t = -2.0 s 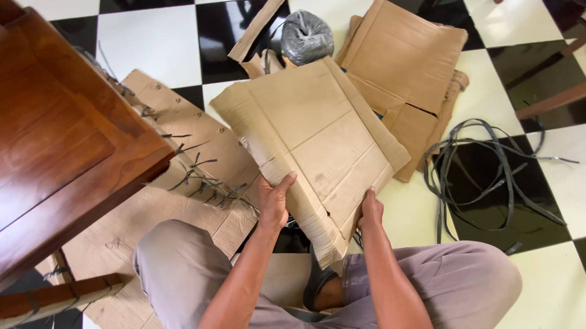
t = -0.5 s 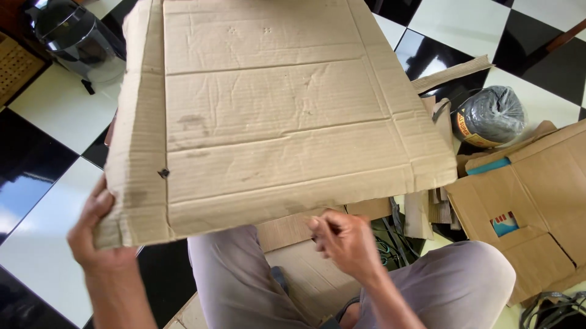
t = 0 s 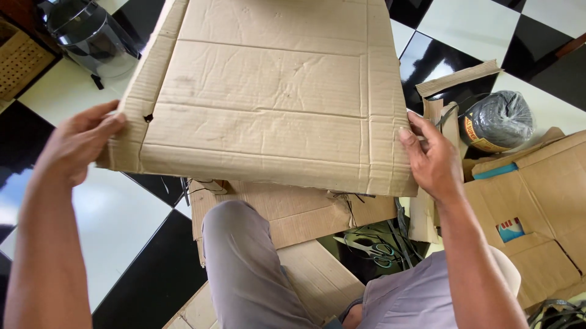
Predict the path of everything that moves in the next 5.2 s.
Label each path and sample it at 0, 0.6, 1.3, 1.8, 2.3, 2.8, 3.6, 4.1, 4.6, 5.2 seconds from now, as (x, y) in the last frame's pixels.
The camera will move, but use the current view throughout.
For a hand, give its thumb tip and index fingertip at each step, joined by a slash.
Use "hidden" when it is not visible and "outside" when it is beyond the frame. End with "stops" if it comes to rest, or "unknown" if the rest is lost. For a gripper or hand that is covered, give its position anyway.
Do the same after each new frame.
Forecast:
large creased cardboard sheet: (270, 91) (272, 82) (250, 80) (275, 84) stops
bunch of short black raffia strips: (394, 242) (394, 242) (394, 242) (394, 242) (397, 233) (391, 232) (408, 227) (426, 215) (417, 231) (407, 234)
left hand: (122, 119)/(118, 102) (143, 96)/(131, 83) (231, 129)/(239, 118) (362, 214)/(364, 211) (349, 224)/(353, 218) (355, 224)/(358, 220) (342, 223)/(334, 211) (343, 234)/(342, 229) (340, 229)/(333, 221) (361, 222)/(356, 223)
right hand: (402, 132)/(409, 114) (405, 96)/(406, 86) (356, 150)/(350, 125) (413, 164)/(425, 144) (401, 243)/(407, 234) (397, 245)/(401, 247) (400, 232)/(404, 238) (419, 223)/(425, 222) (410, 243)/(407, 244) (407, 250)/(410, 248)

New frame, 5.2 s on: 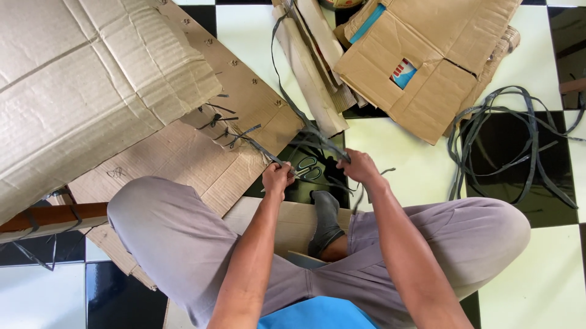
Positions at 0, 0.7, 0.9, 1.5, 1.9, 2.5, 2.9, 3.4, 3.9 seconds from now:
bunch of short black raffia strips: (331, 150) (317, 159) (317, 163) (313, 166) (311, 169) (317, 166) (311, 165) (311, 163) (306, 165)
left hand: (289, 163)/(286, 166) (295, 170)/(291, 166) (289, 170)/(287, 165) (286, 164)/(294, 166) (276, 166)/(281, 166) (286, 168)/(289, 168) (288, 167)/(285, 166) (291, 170)/(285, 170) (298, 171)/(289, 171)
right hand: (338, 165)/(340, 160) (331, 167)/(331, 160) (336, 163)/(335, 160) (301, 175)/(300, 169) (330, 166)/(332, 159) (336, 140)/(334, 145) (331, 165)/(332, 157) (335, 169)/(340, 162) (306, 174)/(320, 168)

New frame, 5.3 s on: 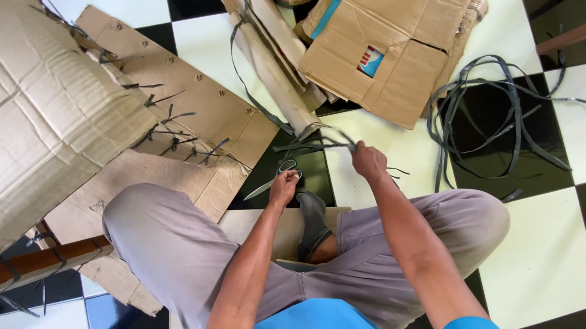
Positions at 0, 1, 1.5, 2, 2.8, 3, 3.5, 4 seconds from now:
bunch of short black raffia strips: (341, 143) (323, 162) stops
long black raffia strip: hidden (423, 172) (422, 172) (399, 114) (314, 164) (310, 182) (281, 151) (288, 122)
left hand: (298, 177)/(297, 172) (302, 177)/(305, 172) (308, 179)/(312, 173) (332, 176)/(336, 170) (240, 145)/(246, 145) (255, 144)/(256, 144) (276, 120)/(288, 127) (296, 130)/(303, 125)
right hand: (352, 150)/(360, 152) (350, 156)/(363, 159) (401, 188)/(412, 194) (385, 117)/(394, 113) (384, 145)/(402, 139) (372, 138)/(366, 134) (287, 182)/(287, 188) (315, 121)/(314, 121)

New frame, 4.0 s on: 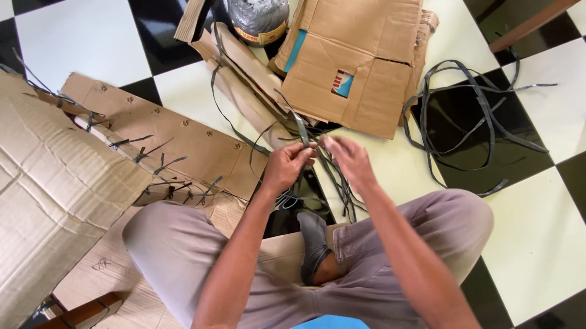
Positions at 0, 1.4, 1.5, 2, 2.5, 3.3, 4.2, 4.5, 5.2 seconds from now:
long black raffia strip: (305, 146) (300, 145) (298, 146) (297, 151) (295, 155) (293, 131) (291, 130) (290, 133) (295, 137)
left hand: (310, 151)/(316, 145) (299, 143)/(297, 137) (298, 144)/(297, 137) (297, 148)/(292, 144) (299, 156)/(296, 154) (286, 125)/(284, 124) (285, 127)/(283, 126) (286, 128)/(283, 129) (292, 132)/(292, 134)
right hand: (327, 140)/(325, 139) (305, 149)/(307, 146) (304, 152)/(305, 151) (298, 157)/(302, 154) (298, 164)/(303, 162) (299, 124)/(297, 132) (297, 126)/(295, 132) (300, 124)/(298, 126) (301, 123)/(302, 124)

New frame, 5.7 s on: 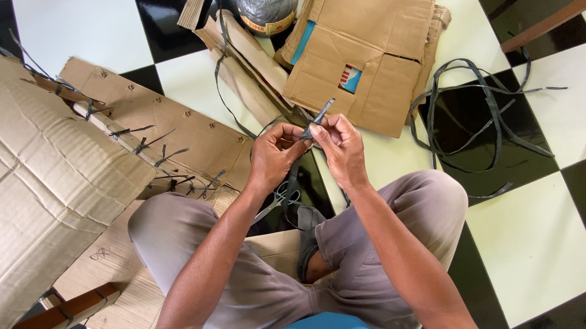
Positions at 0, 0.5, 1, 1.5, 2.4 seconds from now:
long black raffia strip: (307, 137) (309, 144) (320, 145) (316, 140) (302, 145)
left hand: (311, 143)/(302, 136) (306, 141)/(306, 139) (313, 145)/(315, 137) (308, 143)/(307, 131) (292, 132)/(292, 133)
right hand: (316, 130)/(318, 132) (320, 123)/(321, 116) (346, 106)/(348, 116) (326, 117)/(322, 118) (292, 152)/(306, 156)

